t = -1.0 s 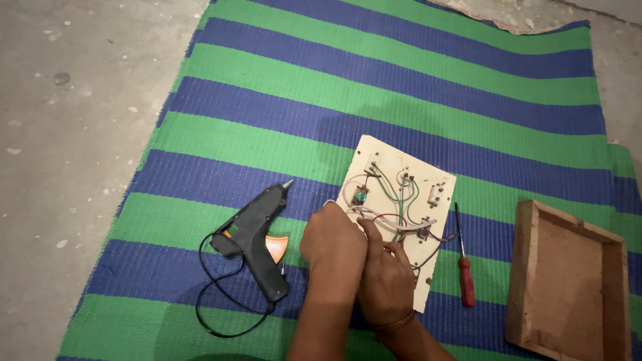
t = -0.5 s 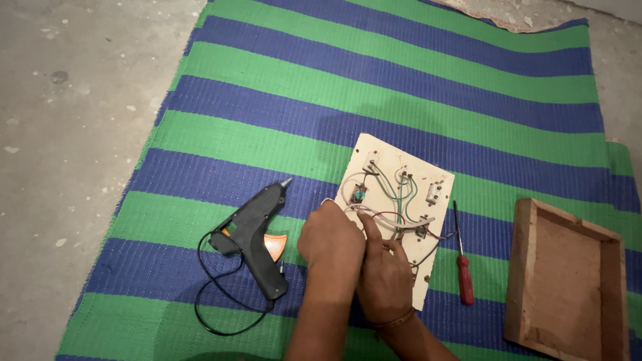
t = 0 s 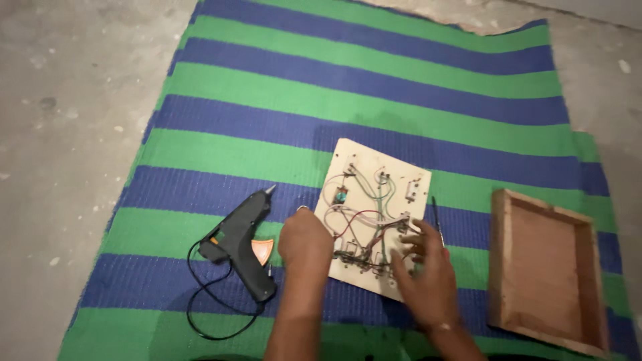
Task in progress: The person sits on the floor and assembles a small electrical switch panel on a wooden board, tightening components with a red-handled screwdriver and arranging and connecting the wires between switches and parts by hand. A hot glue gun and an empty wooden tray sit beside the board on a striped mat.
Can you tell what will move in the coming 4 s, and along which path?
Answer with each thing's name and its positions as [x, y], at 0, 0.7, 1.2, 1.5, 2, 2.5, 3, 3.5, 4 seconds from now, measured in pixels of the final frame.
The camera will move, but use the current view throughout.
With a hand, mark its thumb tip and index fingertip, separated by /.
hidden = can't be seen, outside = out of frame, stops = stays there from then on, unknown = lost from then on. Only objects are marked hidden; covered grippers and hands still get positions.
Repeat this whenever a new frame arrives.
cream switch panel board with wires: [370, 219] [366, 223] [334, 223] [340, 231] [352, 251] [352, 251] [342, 240] stops
left hand: [312, 226]/[310, 224] [318, 255]/[314, 261] [313, 273]/[306, 275] [333, 276]/[308, 263] [391, 274]/[349, 224] [376, 254]/[355, 245] [344, 281]/[327, 265] [340, 284]/[330, 268] [338, 272]/[333, 263]
right hand: [395, 255]/[417, 226] [416, 276]/[432, 269] [420, 268]/[422, 253] [422, 271]/[422, 256] [407, 282]/[408, 264] [368, 288]/[367, 274] [350, 293]/[344, 283] [360, 289]/[362, 278] [359, 290]/[355, 280]

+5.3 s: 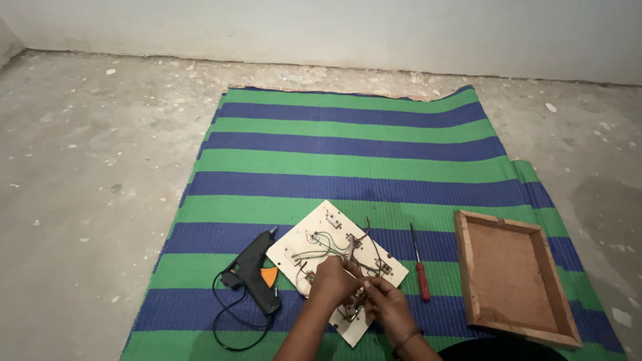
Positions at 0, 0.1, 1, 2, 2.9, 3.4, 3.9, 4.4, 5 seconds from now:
red-handled screwdriver: [419, 264] [419, 264] [419, 264] [419, 264] [414, 263] [415, 303] [386, 310] [379, 317] [378, 313]
left hand: [365, 281]/[356, 279] [364, 283]/[355, 281] [341, 307]/[345, 303] [332, 290]/[336, 284] [339, 279]/[331, 271] [334, 286]/[321, 264] [335, 294]/[337, 285] [338, 310]/[343, 302] [333, 310]/[341, 300]
right hand: [365, 281]/[357, 281] [363, 284]/[356, 282] [366, 280]/[365, 274] [367, 279]/[370, 270] [408, 261]/[420, 262] [423, 309]/[430, 296] [394, 313]/[399, 303] [395, 325]/[387, 316] [390, 324]/[384, 316]

